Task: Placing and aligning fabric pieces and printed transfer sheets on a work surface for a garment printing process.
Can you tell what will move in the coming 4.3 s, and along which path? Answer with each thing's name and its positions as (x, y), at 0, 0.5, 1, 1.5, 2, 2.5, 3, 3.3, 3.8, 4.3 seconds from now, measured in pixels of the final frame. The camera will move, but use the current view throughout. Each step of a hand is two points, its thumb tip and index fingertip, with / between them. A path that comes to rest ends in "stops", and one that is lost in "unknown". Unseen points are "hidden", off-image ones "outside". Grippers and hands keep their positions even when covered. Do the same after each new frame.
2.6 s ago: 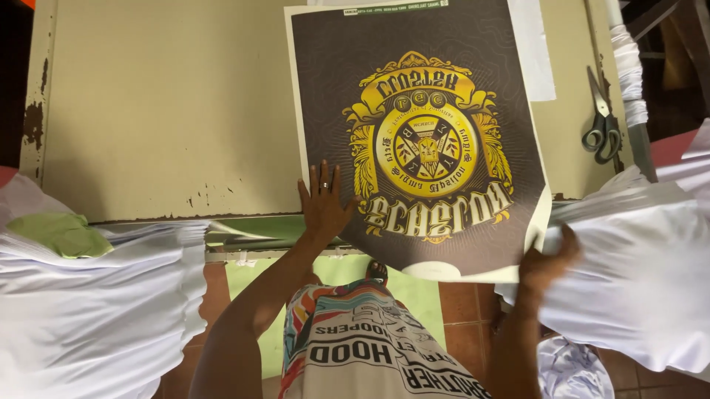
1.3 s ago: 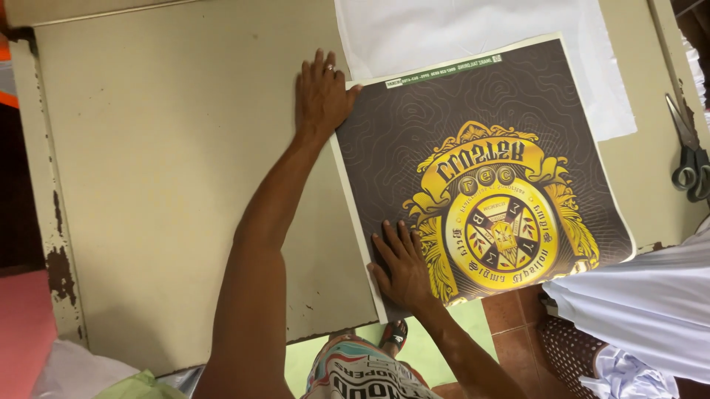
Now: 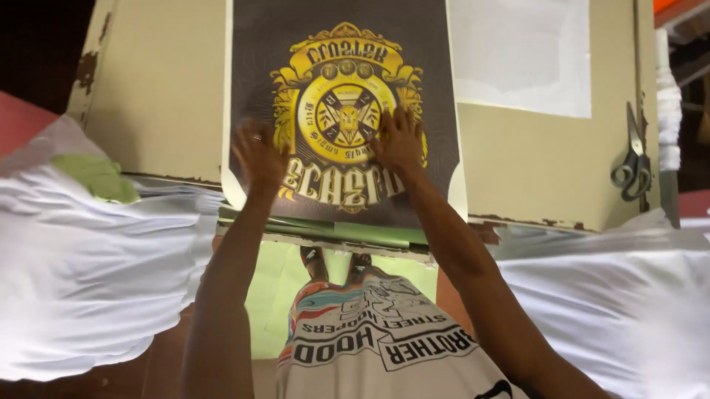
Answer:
dark transfer sheet with gold crest: (346, 100) (336, 118) (327, 146) (312, 182) stops
white fabric panel: (94, 266) (94, 266) (94, 266) (74, 312) (46, 341) (62, 314) (87, 310) (132, 334) (288, 357) outside
left hand: (292, 147)/(265, 124) (307, 175)/(277, 151) (184, 249)/(160, 237) (70, 337)/(43, 338) (43, 293)/(27, 294) (108, 313)/(129, 314) (186, 361)/(199, 347) (266, 398)/outside outside outside
right hand: (367, 141)/(385, 112) (366, 163)/(383, 137) (340, 204)/(346, 187) (194, 319)/(182, 319) (215, 310)/(215, 306) (206, 327)/(210, 327) (183, 260)/(171, 270) (243, 259)/(239, 261) (366, 297)/(364, 299) (444, 391)/(433, 393)

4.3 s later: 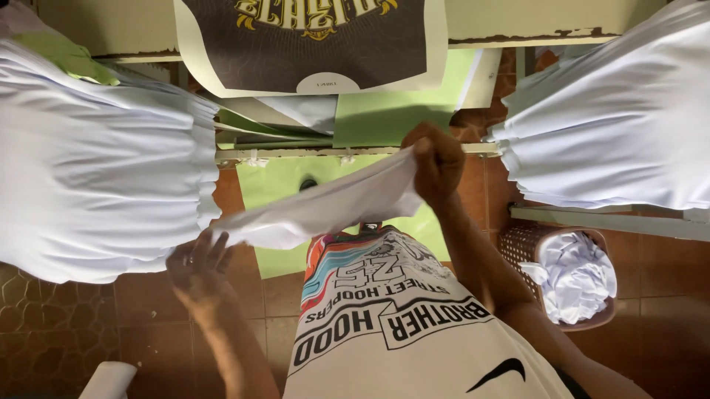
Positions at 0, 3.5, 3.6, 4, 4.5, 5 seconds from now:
white fabric panel: (327, 205) hidden outside outside outside outside
left hand: (204, 245)/(194, 243) outside outside (154, 29)/(149, 37) (203, 62)/(197, 83) (206, 73)/(199, 87)

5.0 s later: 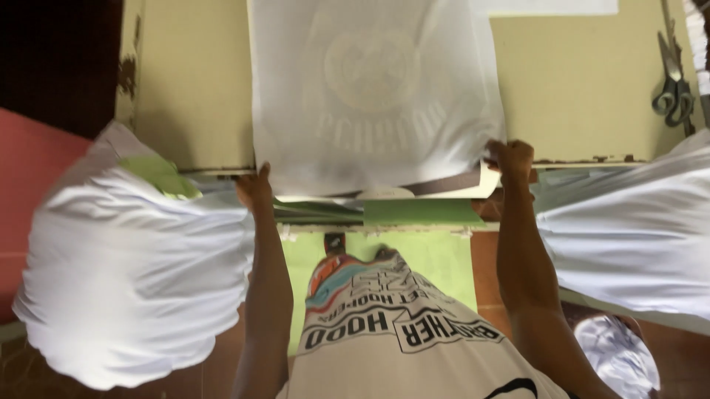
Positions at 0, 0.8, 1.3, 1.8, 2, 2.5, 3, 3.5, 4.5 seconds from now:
dark transfer sheet with gold crest: (383, 191) (383, 191) (383, 191) (383, 191) (383, 191) (383, 191) (383, 191) (383, 191) (377, 76)
white fabric panel: (375, 89) (373, 98) (372, 92) (366, 97) (368, 96) (368, 94) (367, 93) (365, 96) (366, 100)

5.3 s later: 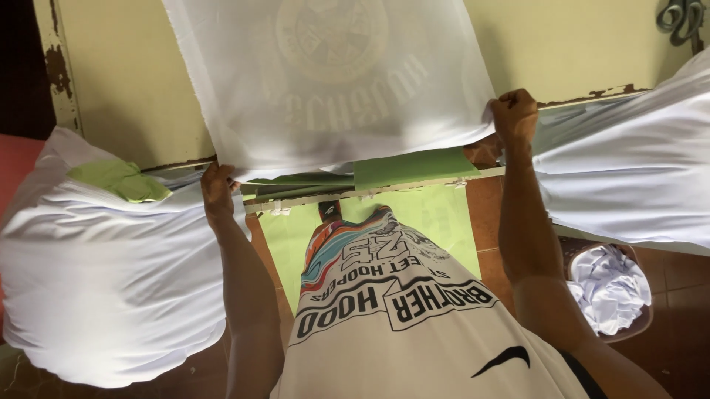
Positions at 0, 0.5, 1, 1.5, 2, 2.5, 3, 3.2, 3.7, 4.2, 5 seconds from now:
dark transfer sheet with gold crest: (337, 61) (341, 59) (326, 88) (266, 48) (237, 33) (229, 14) (208, 1) (212, 5) (216, 6) (221, 8) outside
white fabric panel: (338, 75) (339, 75) (326, 102) (272, 69) (246, 53) (240, 36) (214, 23) (220, 27) (227, 31) (231, 32) (219, 18)
left hand: (232, 168)/(231, 168) (243, 171)/(241, 171) (205, 147)/(202, 155) (152, 124)/(150, 131) (132, 104)/(128, 114) (127, 110)/(121, 114) (95, 91)/(86, 92) (107, 95)/(94, 96) (122, 98)/(110, 97) (124, 92)/(116, 94) (128, 104)/(134, 114)
right hand: (498, 108)/(502, 103) (492, 126)/(494, 130) (472, 101)/(475, 106) (419, 96)/(423, 102) (395, 75)/(397, 79) (391, 64)/(394, 66) (358, 65)/(362, 69) (364, 66)/(368, 69) (364, 65)/(368, 68) (371, 61)/(377, 66) outside/(342, 12)

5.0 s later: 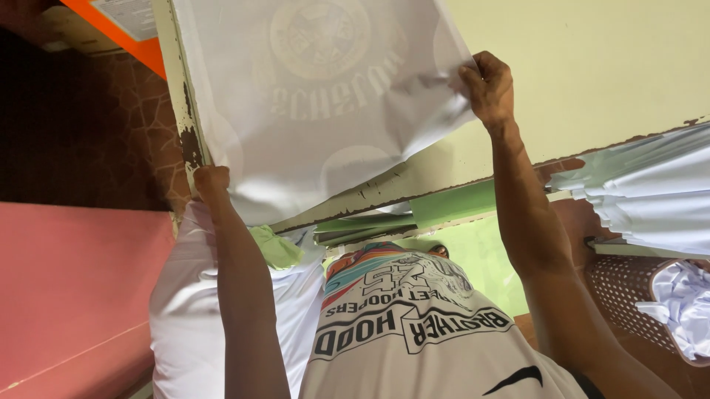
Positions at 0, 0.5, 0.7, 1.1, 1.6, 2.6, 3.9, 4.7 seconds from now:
dark transfer sheet with gold crest: (327, 78) (326, 77) (326, 74) (325, 84) (336, 91) (327, 88) (328, 82) (326, 77)
left hand: (219, 172)/(222, 180) (219, 172)/(223, 177) (219, 174)/(221, 177) (227, 186)/(230, 193) (233, 201)/(236, 203) (212, 188)/(209, 183) (223, 169)/(215, 168) (222, 167)/(217, 164)
right hand: (464, 69)/(471, 80) (460, 52)/(468, 62) (457, 48)/(462, 59) (453, 57)/(456, 67) (472, 68)/(475, 78) (461, 125)/(460, 124) (460, 117)/(461, 116) (459, 115)/(460, 114)

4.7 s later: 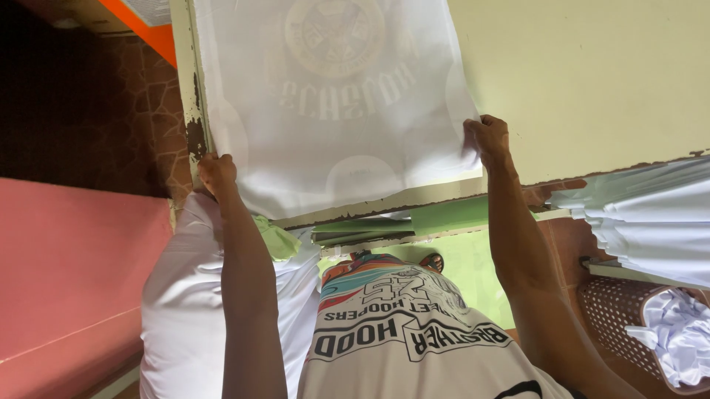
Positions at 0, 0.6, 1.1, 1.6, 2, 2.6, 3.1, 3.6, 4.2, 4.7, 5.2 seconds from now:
dark transfer sheet with gold crest: (338, 78) (341, 74) (336, 71) (337, 66) (337, 68) (337, 67) (336, 63) (335, 61) (336, 61) (338, 67) (341, 74)
left hand: (227, 159)/(222, 155) (229, 154)/(222, 151) (227, 151)/(221, 150) (227, 149)/(221, 148) (228, 147)/(220, 146) (227, 145)/(220, 145) (226, 144)/(219, 144) (226, 142)/(219, 142) (226, 141)/(221, 144) (230, 146)/(216, 150) (230, 157)/(214, 154)
right hand: (468, 126)/(469, 125) (467, 121)/(470, 120) (466, 119)/(468, 119) (465, 116)/(467, 116) (464, 115)/(466, 115) (465, 113)/(466, 113) (465, 112)/(467, 113) (465, 111)/(466, 111) (466, 110)/(467, 110) (468, 110)/(470, 112) (464, 118)/(473, 117)

